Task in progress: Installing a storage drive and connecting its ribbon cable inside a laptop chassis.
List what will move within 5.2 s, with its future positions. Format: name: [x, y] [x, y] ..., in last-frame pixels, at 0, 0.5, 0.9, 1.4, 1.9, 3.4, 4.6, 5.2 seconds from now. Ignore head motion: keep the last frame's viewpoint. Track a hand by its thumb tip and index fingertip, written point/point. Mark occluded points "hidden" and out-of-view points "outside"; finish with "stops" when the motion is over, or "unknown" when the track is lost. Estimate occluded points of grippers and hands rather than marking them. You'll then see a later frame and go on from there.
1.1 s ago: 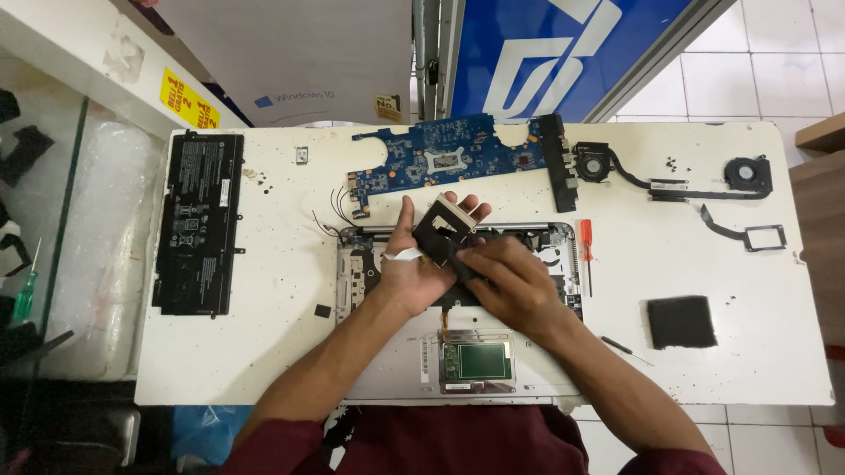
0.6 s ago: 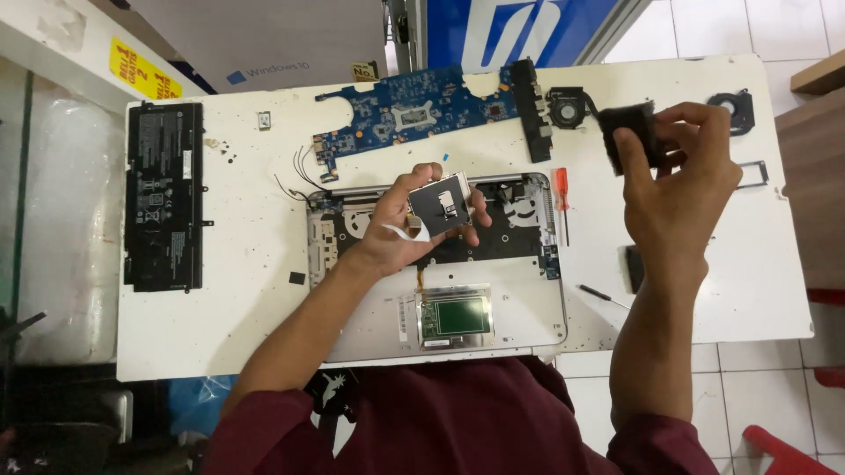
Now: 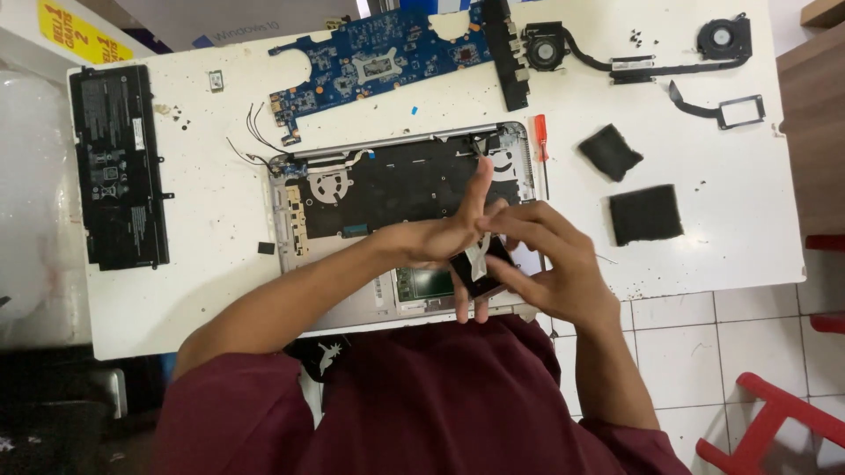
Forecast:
black and silver drive module with white ribbon cable: [481, 265] [495, 273] [515, 261] [517, 254] [512, 260] stops
thin black precision screwdriver: [603, 256] [603, 256] [603, 256] [603, 256] [603, 256] [603, 256] [579, 238] [729, 194]
left hand: [473, 165]/[502, 225] [526, 214]/[515, 248] [511, 247]/[503, 246] [503, 272]/[508, 247] [490, 283]/[494, 234] [502, 278]/[502, 235] [508, 284]/[510, 248] [499, 248]/[508, 236]
right hand: [475, 265]/[481, 226] [518, 263]/[524, 246] [535, 247]/[550, 227] [535, 249]/[543, 230] [523, 244]/[512, 230] [530, 274]/[531, 271] [576, 236]/[574, 234] [788, 185]/[785, 175]

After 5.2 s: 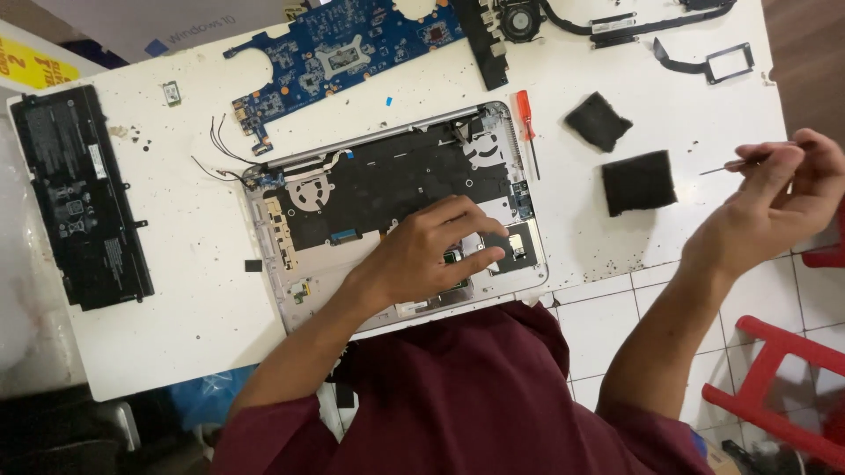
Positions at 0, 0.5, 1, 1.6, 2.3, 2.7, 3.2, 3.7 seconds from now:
thin black precision screwdriver: [737, 165] [726, 163] [706, 163] [606, 162] [480, 161] [463, 117] [454, 150] [454, 156]
left hand: [497, 253]/[505, 237] [478, 232]/[487, 220] [476, 217]/[485, 210] [467, 212]/[466, 193] [398, 163]/[407, 167] [407, 164]/[388, 137] [399, 167]/[375, 137] [402, 166]/[381, 135]
right hand: [801, 148]/[796, 137] [691, 149]/[695, 150] [674, 148]/[669, 156] [475, 207]/[469, 216] [492, 90]/[444, 123] [501, 98]/[463, 114] [496, 148]/[459, 152] [488, 159]/[455, 158]

